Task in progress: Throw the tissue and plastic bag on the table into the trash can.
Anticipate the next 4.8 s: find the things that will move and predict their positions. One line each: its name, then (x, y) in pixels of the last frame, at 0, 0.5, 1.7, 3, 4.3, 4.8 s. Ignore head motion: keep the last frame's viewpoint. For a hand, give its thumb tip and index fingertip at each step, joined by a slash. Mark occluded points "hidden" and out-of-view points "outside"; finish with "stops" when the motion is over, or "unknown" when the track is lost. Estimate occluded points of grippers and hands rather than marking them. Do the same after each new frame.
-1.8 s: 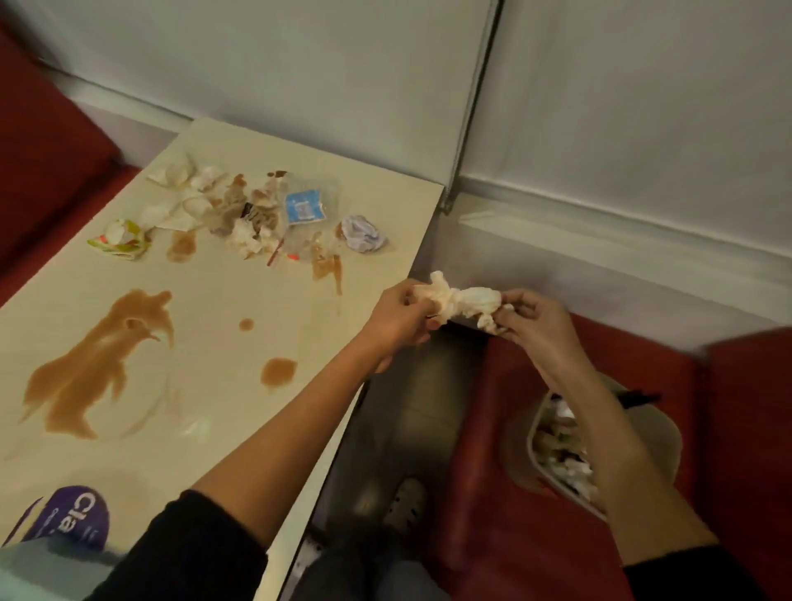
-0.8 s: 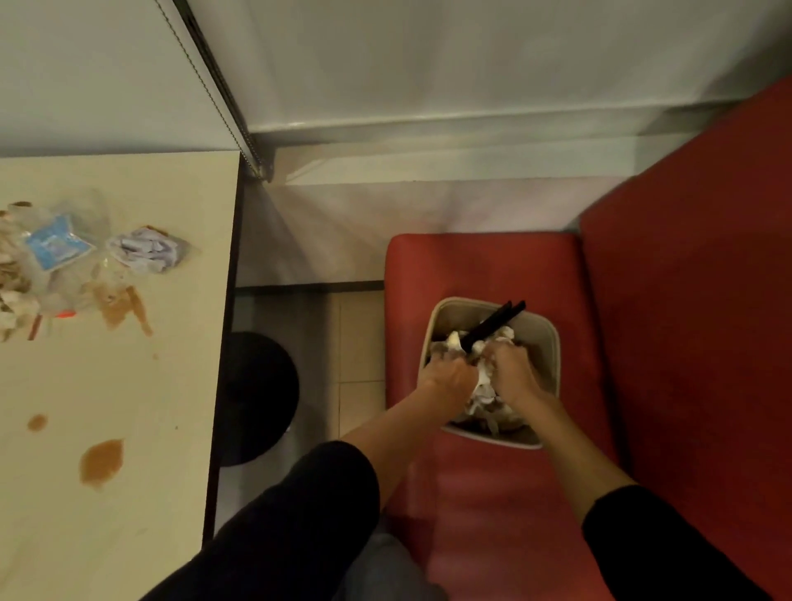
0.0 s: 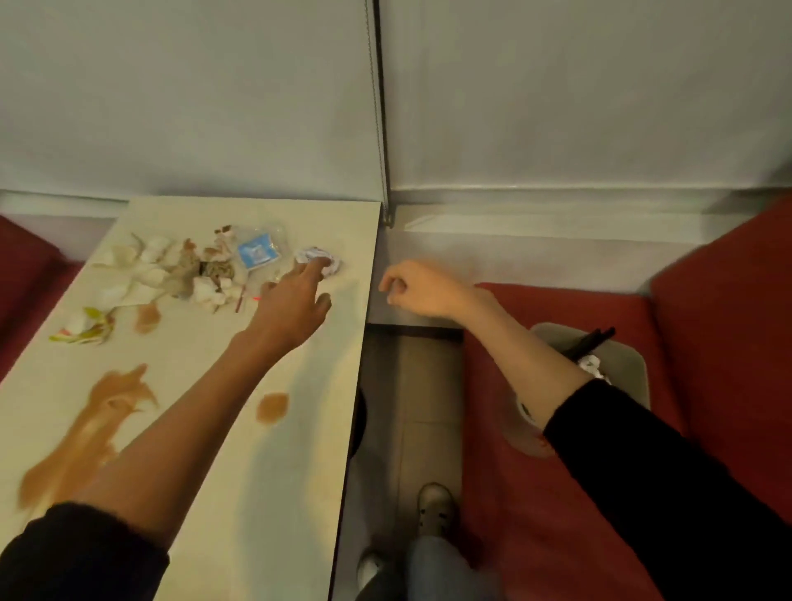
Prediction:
crumpled bluish-white paper: (319, 259) (313, 261) (254, 247) (226, 268) (567, 349) (562, 390)
clear plastic bag with blue label: (259, 253) (259, 253) (259, 253) (259, 221) (606, 348) (576, 392)
left hand: (327, 293)/(329, 262) (264, 299)/(263, 274) (250, 217)/(268, 233) (222, 248)/(231, 258) (573, 356)/(541, 338) (548, 386)/(554, 364)
right hand: (392, 294)/(384, 291) (328, 270)/(314, 262) (250, 238)/(248, 219) (265, 219)/(257, 214) (613, 358)/(632, 345) (585, 394)/(581, 379)

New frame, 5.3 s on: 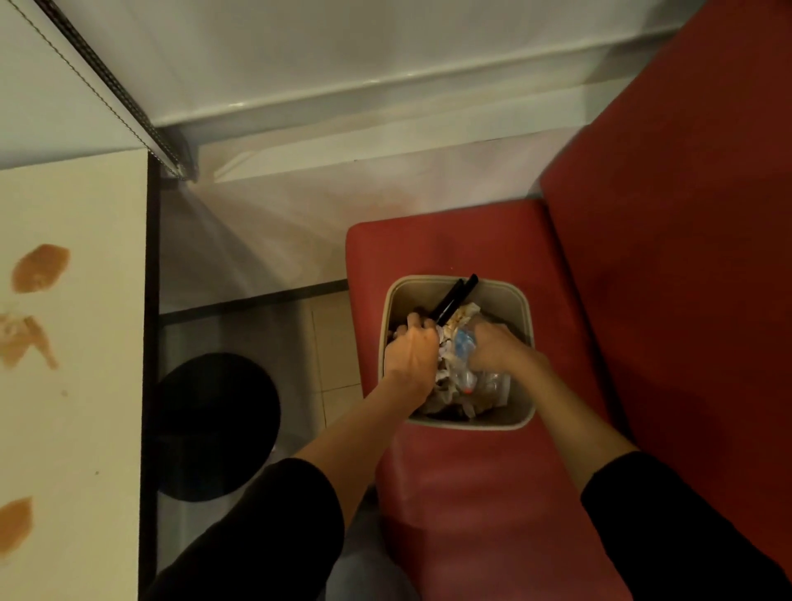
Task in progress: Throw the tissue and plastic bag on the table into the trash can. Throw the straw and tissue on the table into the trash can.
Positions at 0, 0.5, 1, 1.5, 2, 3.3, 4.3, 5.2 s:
crumpled bluish-white paper: (443, 349) (424, 343) stops
left hand: (426, 341)/(425, 322) (406, 297)/(405, 275) (19, 307)/(3, 265) outside outside outside outside outside
right hand: (467, 360)/(465, 337) (451, 297)/(444, 281) (102, 285)/(89, 281) outside outside outside outside outside

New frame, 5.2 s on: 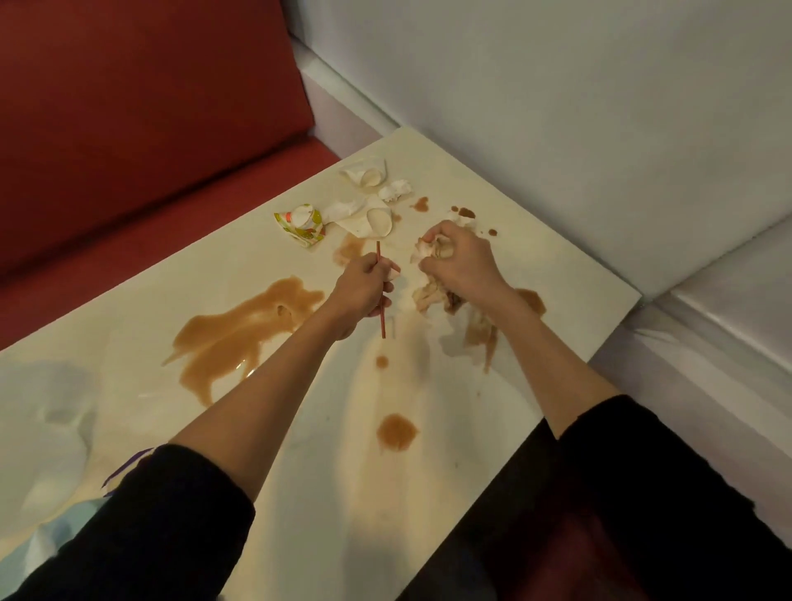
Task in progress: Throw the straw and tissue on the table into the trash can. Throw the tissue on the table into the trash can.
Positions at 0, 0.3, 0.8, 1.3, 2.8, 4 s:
red straw: (380, 290) (460, 346) (737, 556) outside hidden hidden
brown soiled tissue wad: (436, 279) (514, 343) outside outside hidden hidden
crumpled white tissue: (439, 275) (439, 275) (439, 275) (439, 275) (439, 275) (454, 253)
left hand: (385, 258)/(399, 271) (475, 313)/(486, 329) (732, 560)/(739, 577) outside (741, 575)/(750, 515) (450, 255)/(454, 229)
right hand: (425, 261)/(424, 242) (513, 324)/(518, 300) outside outside outside (491, 232)/(479, 219)

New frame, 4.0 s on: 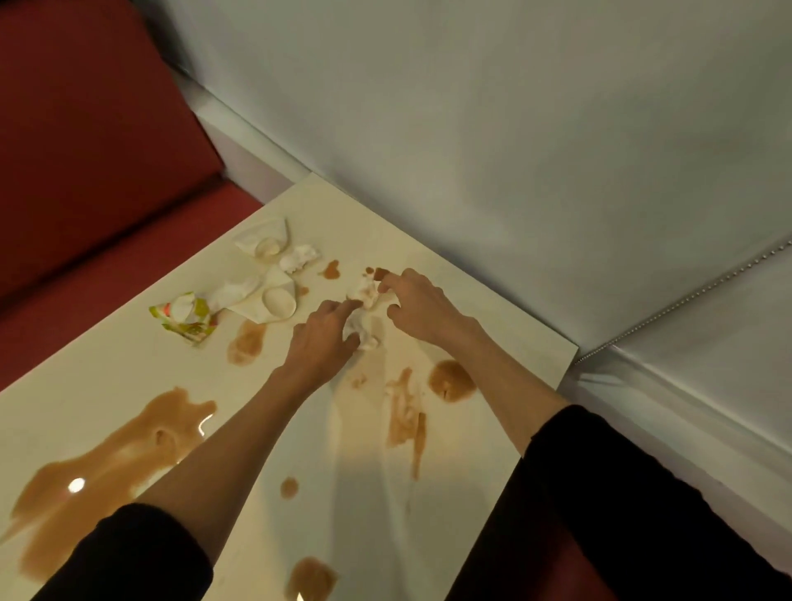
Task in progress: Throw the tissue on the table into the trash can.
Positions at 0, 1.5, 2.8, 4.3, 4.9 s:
crumpled white tissue: (363, 328) (285, 288) (244, 285) outside outside
sauce-stained white tissue: (368, 290) (365, 225) (286, 206) hidden outside
flattened white paper cup: (264, 239) (264, 239) (268, 200) outside outside
left hand: (356, 334)/(358, 301) (276, 278)/(265, 285) (231, 279)/(240, 267) outside outside
right hand: (397, 304)/(384, 288) (361, 237)/(354, 232) (279, 208)/(274, 194) outside outside

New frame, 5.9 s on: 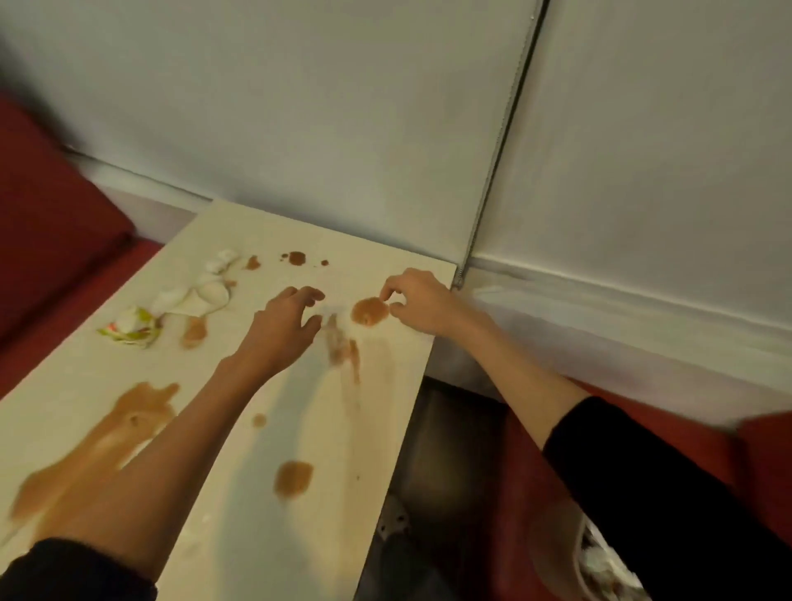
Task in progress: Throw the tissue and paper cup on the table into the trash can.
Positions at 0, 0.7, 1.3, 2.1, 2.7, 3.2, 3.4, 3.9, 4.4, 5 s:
crushed white paper cup with round base: (205, 295) (205, 295) (205, 295) (205, 295) (200, 302) (202, 294) (194, 274) (240, 293) (443, 390) (673, 529)
small white tissue ball: (222, 260) (222, 260) (211, 268) (107, 271) (126, 314) (126, 315) (121, 302) (159, 310) (376, 387) (645, 512)
loose white tissue: (170, 299) (170, 299) (181, 292) (98, 284) (123, 322) (124, 322) (119, 309) (152, 319) (368, 398) (642, 519)
green and yellow wrapper: (131, 327) (131, 327) (131, 327) (131, 327) (138, 321) (143, 318) (139, 303) (178, 322) (390, 407) (641, 535)
left hand: (317, 316)/(320, 297) (164, 302)/(165, 286) (171, 294)/(172, 279) (113, 265)/(113, 272) (137, 320)/(119, 322) (133, 318)/(121, 321) (139, 305)/(121, 310) (180, 320)/(155, 322) (390, 401)/(372, 383) (633, 522)/(633, 491)
right hand: (392, 304)/(383, 300) (230, 257)/(218, 257) (225, 258)/(208, 258) (121, 274)/(105, 267) (192, 301)/(182, 293) (208, 280)/(205, 288) (200, 267)/(197, 271) (249, 295)/(246, 294) (458, 397)/(451, 391) (674, 534)/(669, 530)

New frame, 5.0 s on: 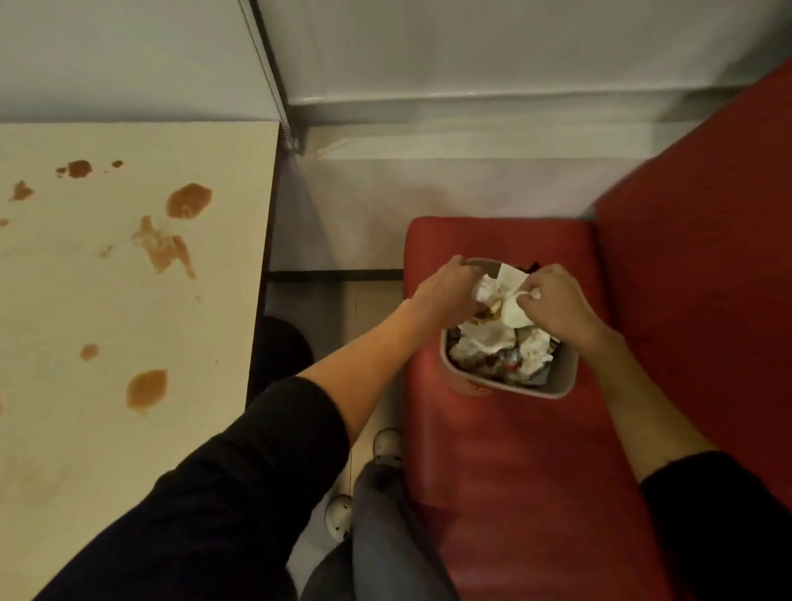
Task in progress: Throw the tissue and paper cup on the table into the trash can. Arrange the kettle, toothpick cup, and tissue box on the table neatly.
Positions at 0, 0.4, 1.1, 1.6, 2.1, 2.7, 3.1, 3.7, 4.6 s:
crushed white paper cup with round base: (517, 297) (518, 319) (516, 330) (523, 336) hidden hidden hidden hidden hidden
small white tissue ball: (488, 290) hidden hidden (473, 302) hidden hidden hidden hidden hidden
loose white tissue: (483, 295) hidden hidden (468, 318) hidden hidden hidden hidden hidden
left hand: (480, 302)/(481, 279) (511, 324)/(498, 289) (504, 334)/(500, 280) (453, 276)/(439, 227) (1, 362)/outside outside unknown
right hand: (518, 301)/(520, 301) (526, 320)/(524, 320) (526, 323)/(524, 308) (491, 258)/(483, 244) (87, 300)/(62, 284) outside outside outside outside

